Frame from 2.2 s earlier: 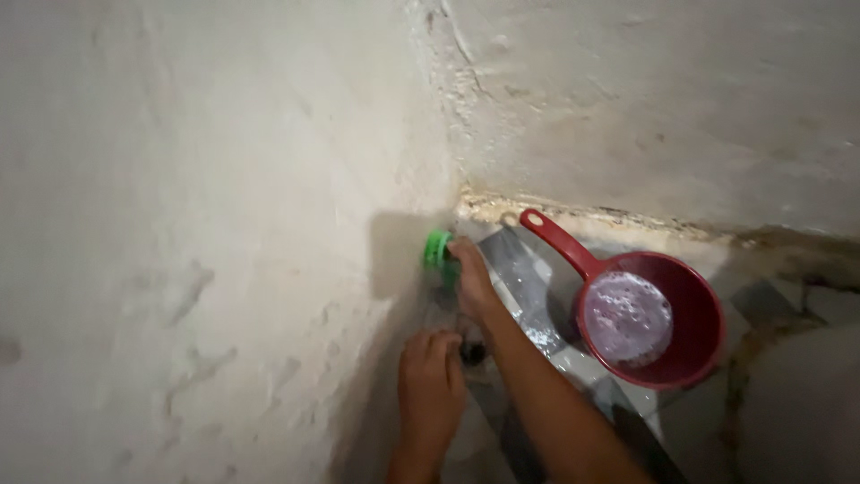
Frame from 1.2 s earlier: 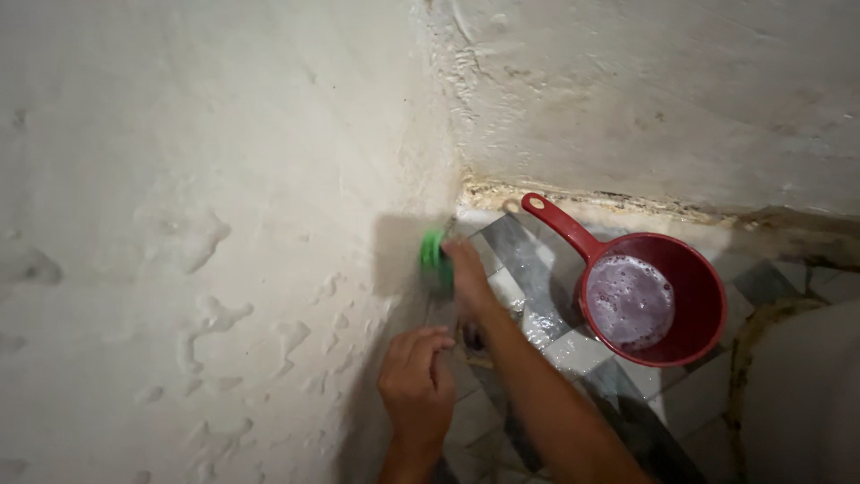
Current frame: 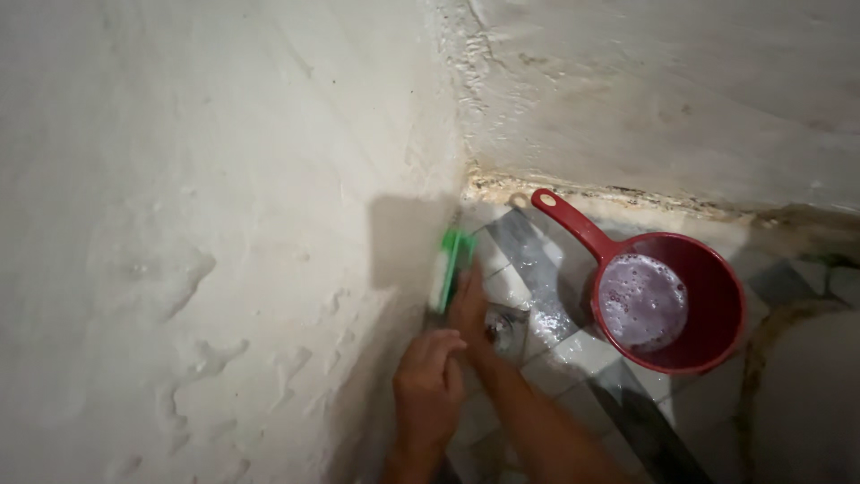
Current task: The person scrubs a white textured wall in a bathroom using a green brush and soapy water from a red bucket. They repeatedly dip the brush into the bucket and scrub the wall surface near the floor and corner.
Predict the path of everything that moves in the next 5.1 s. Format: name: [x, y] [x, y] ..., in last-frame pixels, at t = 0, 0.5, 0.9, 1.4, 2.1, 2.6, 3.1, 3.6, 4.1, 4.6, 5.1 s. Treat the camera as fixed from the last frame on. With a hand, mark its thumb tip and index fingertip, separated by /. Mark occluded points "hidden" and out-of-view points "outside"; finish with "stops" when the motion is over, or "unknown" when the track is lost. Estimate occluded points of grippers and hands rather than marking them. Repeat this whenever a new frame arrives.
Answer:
green scrub brush: [450, 269] [433, 289] [462, 229] [462, 198] [428, 249] [424, 206] [453, 143] [455, 114] [426, 166] [392, 281] [395, 311]
left hand: [447, 357]/[457, 345] [454, 365]/[463, 346] [462, 369]/[468, 356] [470, 365]/[479, 351] [464, 358]/[476, 351] [449, 370]/[458, 359] [444, 382]/[463, 375] [441, 385]/[460, 386] [439, 392]/[458, 390] [404, 389]/[418, 375] [416, 392]/[426, 374]
right hand: [461, 276]/[473, 255] [458, 287]/[470, 254] [474, 252]/[488, 220] [477, 217]/[492, 179] [419, 273]/[451, 237] [415, 229]/[452, 206] [449, 135]/[488, 111] [447, 103]/[489, 79] [419, 163]/[462, 119] [389, 273]/[435, 233] [383, 346]/[405, 325]

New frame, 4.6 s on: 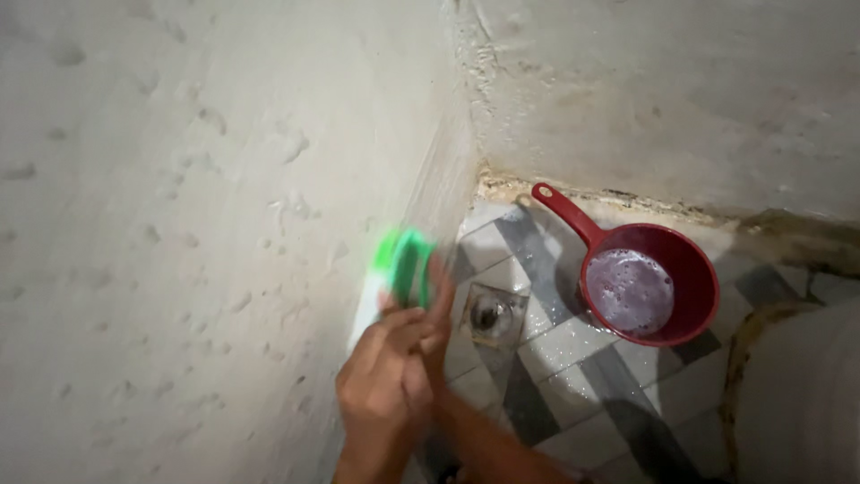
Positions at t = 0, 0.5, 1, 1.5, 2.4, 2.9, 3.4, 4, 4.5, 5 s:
green scrub brush: [399, 272] [400, 299] [414, 266] [442, 233] [435, 297] [428, 321] [433, 323] [430, 338] [443, 310] [429, 337]
left hand: [408, 345]/[420, 331] [417, 354]/[426, 338] [394, 354]/[405, 341] [405, 370]/[418, 353] [413, 378]/[425, 358] [426, 367]/[430, 355] [432, 378]/[440, 359] [428, 379]/[435, 362] [414, 383]/[427, 357] [422, 369]/[427, 351]
right hand: [397, 264]/[438, 234] [387, 329]/[408, 311] [400, 298]/[438, 264] [437, 235]/[466, 216] [424, 312]/[458, 287] [438, 326]/[443, 314] [427, 325]/[452, 310] [423, 330]/[438, 313] [436, 305]/[456, 294] [424, 333]/[449, 309]

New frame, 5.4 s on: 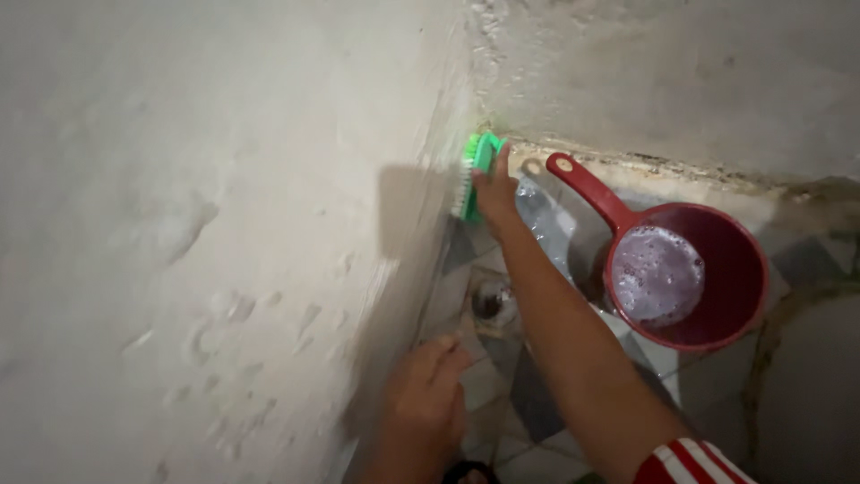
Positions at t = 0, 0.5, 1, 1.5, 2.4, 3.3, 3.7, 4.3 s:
green scrub brush: [476, 171] [475, 195] [452, 281] [685, 290] [586, 292] hidden hidden hidden
left hand: [448, 377]/[462, 354] [465, 380]/[474, 350] [497, 378]/[508, 348] [531, 366]/[545, 346] [534, 369]/[544, 354] unknown
right hand: [475, 185]/[508, 159] [472, 196]/[503, 165] [451, 290]/[481, 256] [698, 278]/[693, 252] [573, 308]/[565, 290] unknown

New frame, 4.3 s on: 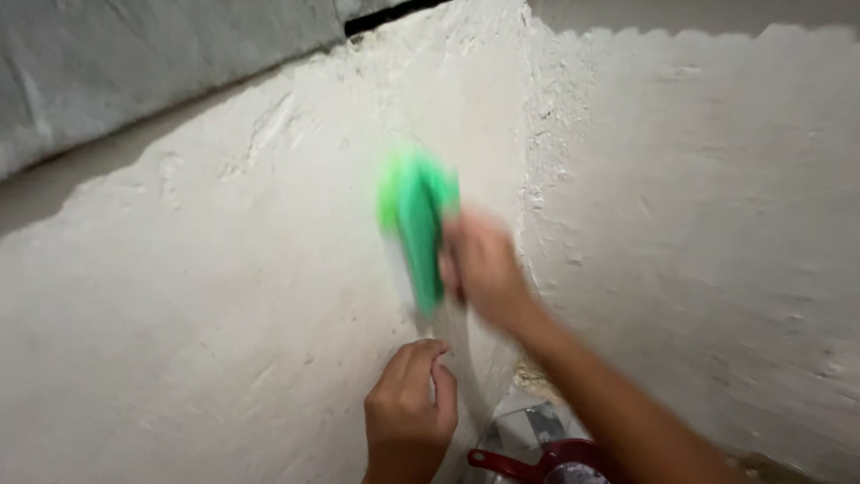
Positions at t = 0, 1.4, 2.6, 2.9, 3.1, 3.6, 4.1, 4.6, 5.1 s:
green scrub brush: [415, 226] [449, 185] [465, 44] [469, 206] [476, 71] [493, 106] [493, 141] [508, 124] [512, 148]
left hand: [434, 363]/[440, 344] [438, 314]/[448, 284] [450, 287]/[457, 258] [456, 289]/[463, 257] [457, 294]/[466, 263] [460, 294]/[469, 267] [472, 285]/[480, 259] [470, 291]/[482, 266] [464, 302]/[477, 284]
right hand: [459, 213]/[435, 249] [480, 197]/[475, 202] [519, 16]/[504, 92] [503, 157]/[487, 198] [523, 38]/[505, 102] [532, 70]/[514, 120] [532, 94]/[511, 142] [545, 74]/[525, 125] [548, 99]/[531, 138]

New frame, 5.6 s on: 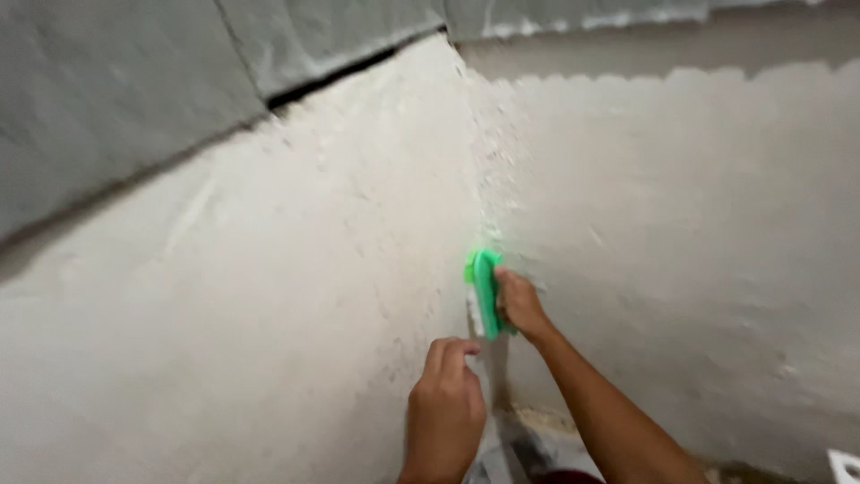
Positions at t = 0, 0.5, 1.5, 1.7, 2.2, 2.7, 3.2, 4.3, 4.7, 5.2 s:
green scrub brush: [485, 290] outside outside outside [555, 371] [465, 248] [468, 206] [476, 196] [455, 183] [452, 266]
left hand: [462, 373]/[472, 353] [527, 455]/[532, 449] outside outside [510, 402]/[508, 395] [471, 339]/[474, 326] [466, 356]/[466, 337] [463, 363]/[463, 340] [461, 366]/[461, 344] [455, 364]/[460, 344]
right hand: [503, 267]/[497, 292] outside outside outside [558, 367]/[568, 387] [464, 249]/[485, 226] [472, 216]/[509, 196] [469, 197]/[511, 181] [457, 196]/[484, 179] [448, 275]/[461, 251]

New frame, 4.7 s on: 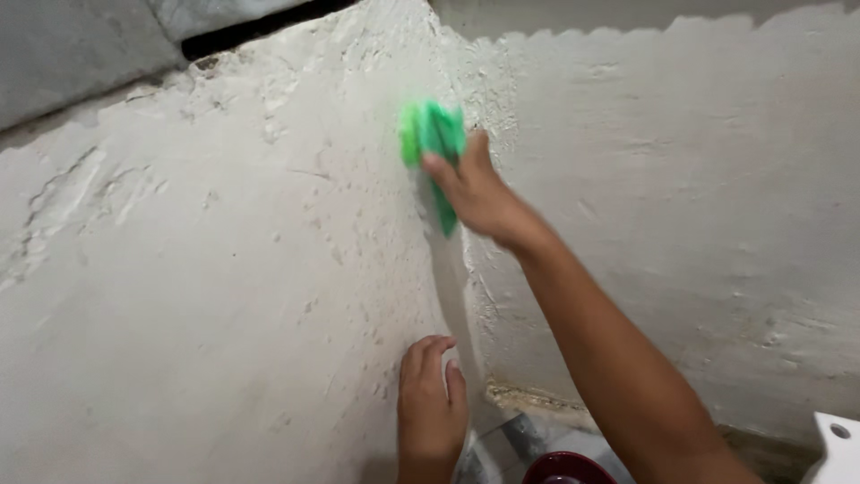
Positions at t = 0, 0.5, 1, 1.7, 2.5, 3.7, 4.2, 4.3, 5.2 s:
green scrub brush: [434, 155] [433, 249] [445, 308] [417, 264] [404, 275] [337, 315] [406, 311] [417, 327] [461, 388]
left hand: [451, 367]/[450, 341] [446, 369]/[450, 346] [442, 372]/[448, 352] [420, 385]/[426, 368] [382, 400]/[386, 378] [304, 462]/[306, 436] [391, 408]/[394, 387] [393, 412]/[396, 390] [436, 390]/[438, 376]
right hand: [438, 170]/[466, 149] [429, 260]/[442, 231] [434, 310]/[452, 300] [423, 286]/[447, 266] [404, 311]/[437, 289] [340, 365]/[383, 326] [406, 343]/[432, 324] [415, 354]/[437, 336] [453, 384]/[460, 364]

